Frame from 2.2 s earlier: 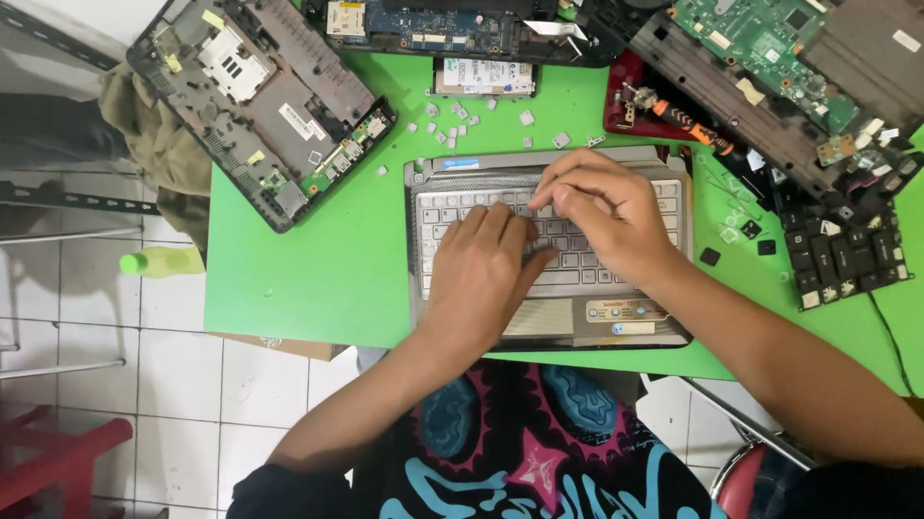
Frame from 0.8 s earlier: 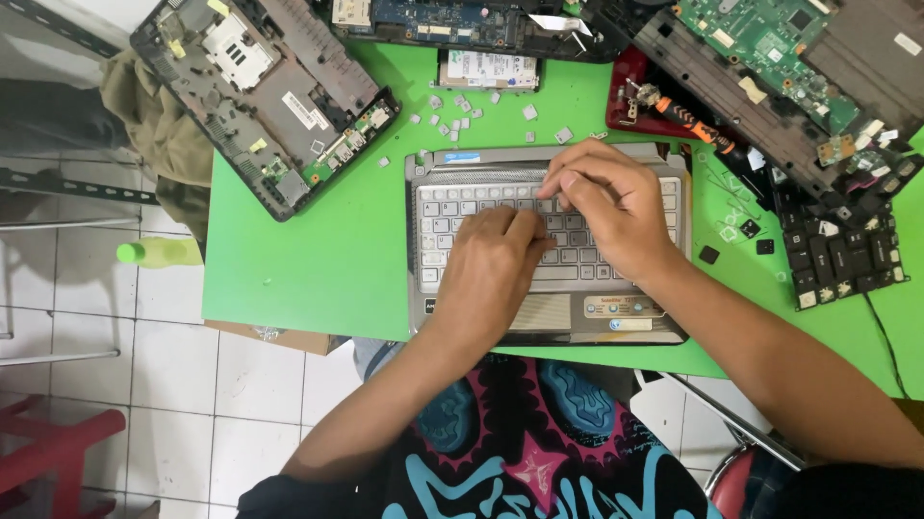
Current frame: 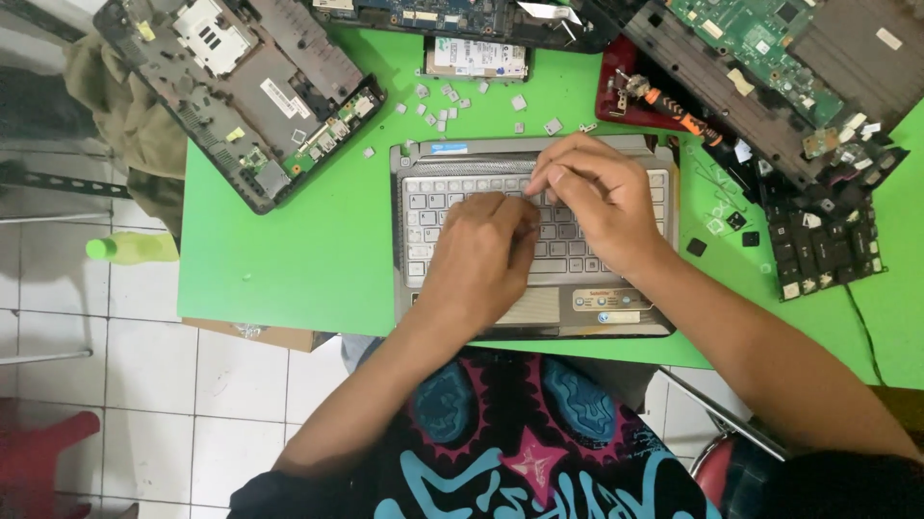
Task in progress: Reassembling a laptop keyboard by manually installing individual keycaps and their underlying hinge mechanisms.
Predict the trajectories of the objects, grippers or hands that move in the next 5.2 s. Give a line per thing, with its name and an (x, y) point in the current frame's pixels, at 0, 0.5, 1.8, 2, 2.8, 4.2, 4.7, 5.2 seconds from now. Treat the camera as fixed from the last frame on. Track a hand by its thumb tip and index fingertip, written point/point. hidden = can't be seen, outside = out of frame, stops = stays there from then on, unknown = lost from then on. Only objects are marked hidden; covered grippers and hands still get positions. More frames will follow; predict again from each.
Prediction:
left hand: (531, 233)/(535, 224) (504, 236)/(512, 228) (515, 241)/(510, 237) (507, 241)/(508, 234) (491, 263)/(500, 241) (490, 259)/(503, 244) (495, 258)/(504, 247) (522, 266)/(525, 233)
right hand: (551, 167)/(531, 189) (550, 172)/(529, 192) (542, 180)/(521, 202) (540, 179)/(517, 201) (522, 261)/(521, 251) (521, 254)/(518, 243) (519, 257)/(524, 249) (581, 179)/(556, 193)

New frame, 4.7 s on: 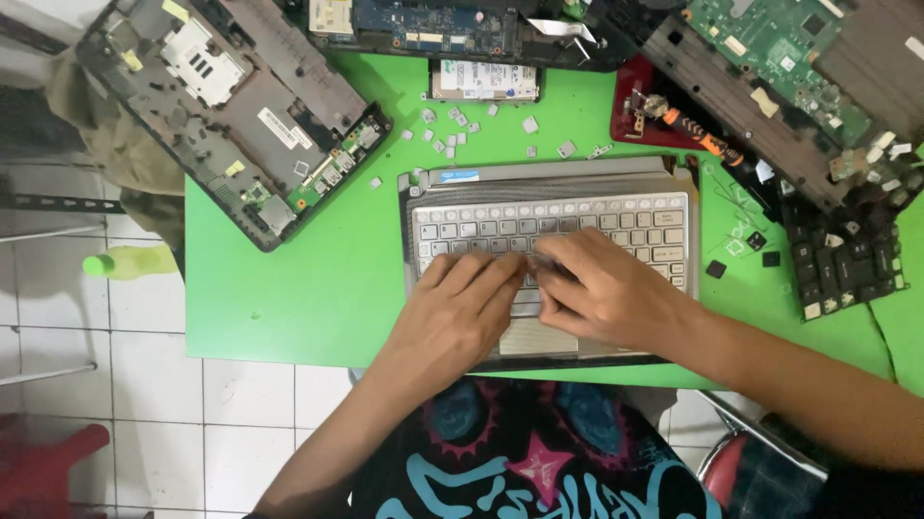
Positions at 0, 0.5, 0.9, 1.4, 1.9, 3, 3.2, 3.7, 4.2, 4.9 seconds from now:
small silver keycap: (530, 264) hidden hidden hidden hidden (562, 263) (562, 263) (539, 264) (539, 264) hidden
left hand: (513, 293)/(521, 279) (541, 298)/(543, 266) (567, 271)/(555, 250) (572, 266)/(556, 260) (566, 264)/(545, 254) (546, 260)/(545, 255) (544, 265)/(543, 257) (529, 270)/(532, 266) (529, 269)/(532, 263) (543, 291)/(537, 283)
right hand: (537, 286)/(541, 276) (601, 208)/(574, 222) (612, 189)/(583, 200) (599, 195)/(579, 205) (597, 197)/(573, 212) (582, 228)/(564, 234) (590, 233)/(570, 236) (563, 272)/(554, 265) (556, 282)/(552, 271) (554, 282)/(562, 274)

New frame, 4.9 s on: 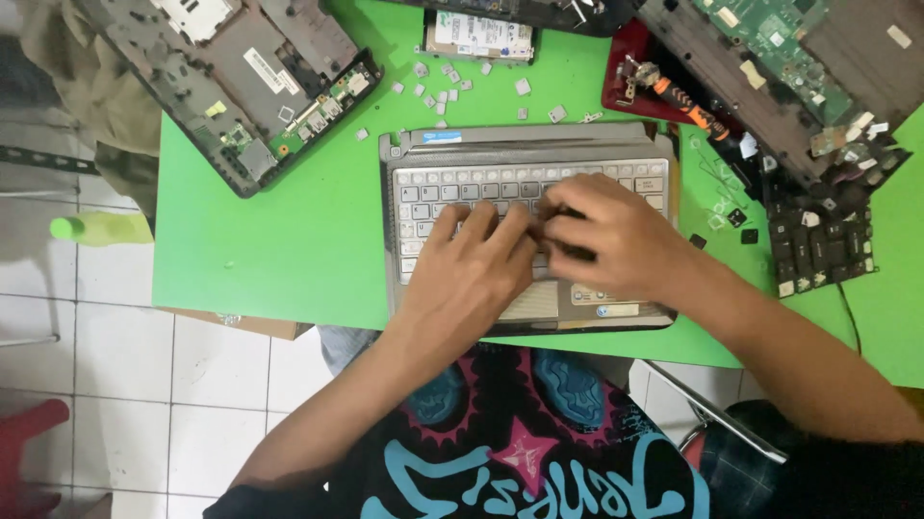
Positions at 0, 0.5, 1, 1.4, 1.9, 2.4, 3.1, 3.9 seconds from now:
left hand: (528, 251)/(522, 244) (580, 238)/(572, 216) (569, 229)/(549, 218) (566, 231)/(550, 218) (562, 226)/(539, 212) (565, 233)/(547, 215) (569, 237)/(570, 226) (541, 226)/(539, 231)
right hand: (539, 246)/(547, 240) (640, 132)/(586, 132) (627, 137)/(577, 144) (623, 138)/(576, 145) (621, 141)/(575, 145) (621, 141)/(576, 146) (612, 144)/(571, 148) (575, 208)/(563, 202)

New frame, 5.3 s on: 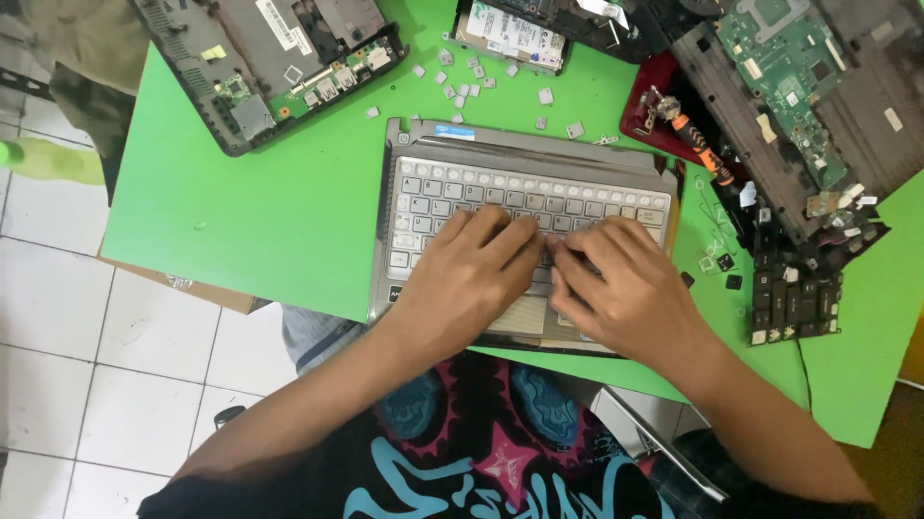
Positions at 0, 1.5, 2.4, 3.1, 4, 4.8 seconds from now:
small silver keycap: (547, 241) hidden (589, 246) hidden (592, 247) (592, 247)
left hand: (532, 257)/(539, 246) (588, 252)/(575, 234) (578, 252)/(574, 227) (574, 258)/(579, 241) (557, 252)/(557, 227) (557, 261)/(563, 227)
right hand: (553, 268)/(556, 256) (631, 185)/(626, 231) (635, 184)/(617, 226) (631, 187)/(618, 232) (626, 192)/(614, 231) (576, 276)/(574, 246)

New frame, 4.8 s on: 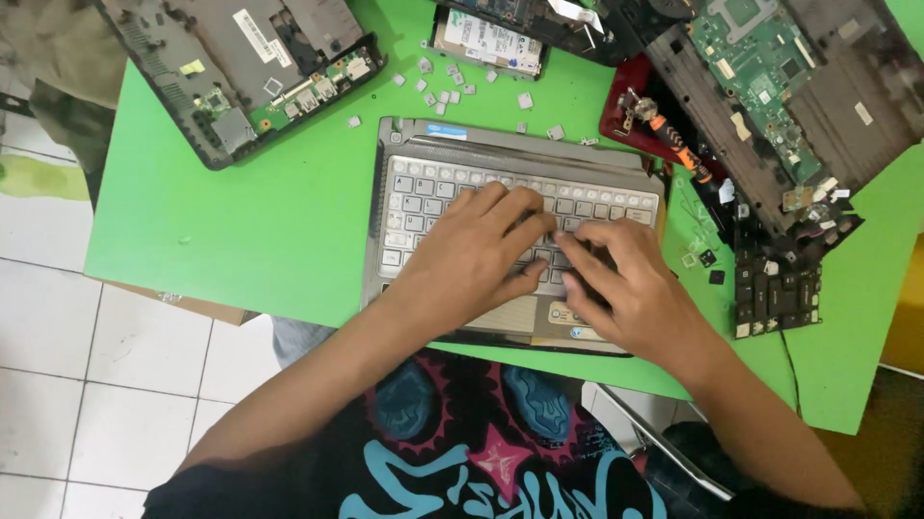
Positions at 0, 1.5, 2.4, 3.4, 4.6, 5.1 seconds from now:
left hand: (542, 261)/(547, 227) (536, 260)/(543, 222) (424, 257)/(419, 239) (427, 252)/(412, 243) (423, 253)/(418, 248) (440, 261)/(448, 249)
right hand: (562, 275)/(559, 246) (543, 265)/(560, 267) (602, 200)/(578, 201) (585, 249)/(575, 250) (576, 231)/(559, 238) (573, 232)/(560, 235)

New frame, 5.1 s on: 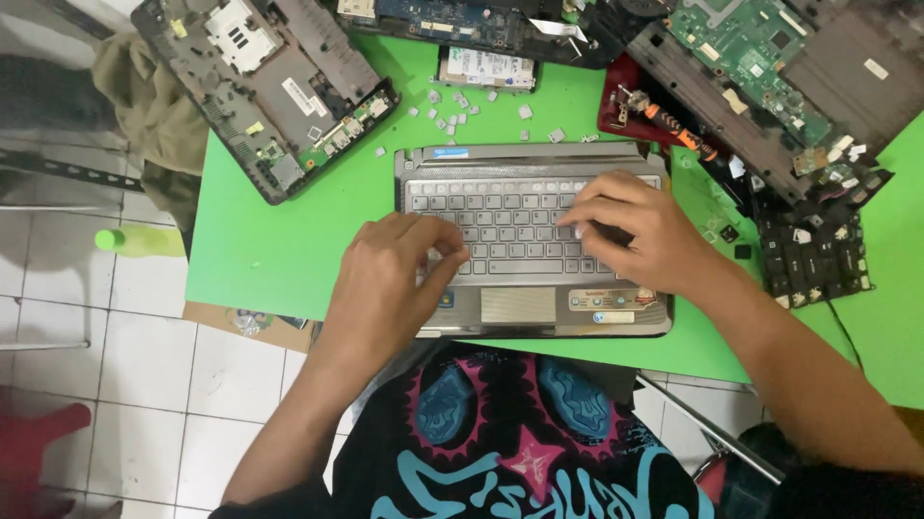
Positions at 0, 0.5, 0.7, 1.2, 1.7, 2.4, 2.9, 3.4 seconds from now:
small silver keycap: hidden (597, 231) (584, 230) (576, 221) (578, 232) stops
left hand: (456, 259)/(461, 247) (596, 236)/(599, 228) (582, 227)/(581, 220) (569, 229)/(569, 219) (570, 239)/(569, 229) stops
right hand: (579, 223)/(566, 226) (598, 244)/(595, 228) (591, 236)/(597, 225) (590, 233)/(586, 227) (586, 236)/(588, 232) (587, 249)/(589, 239) (591, 276)/(587, 239) (595, 268)/(583, 233)

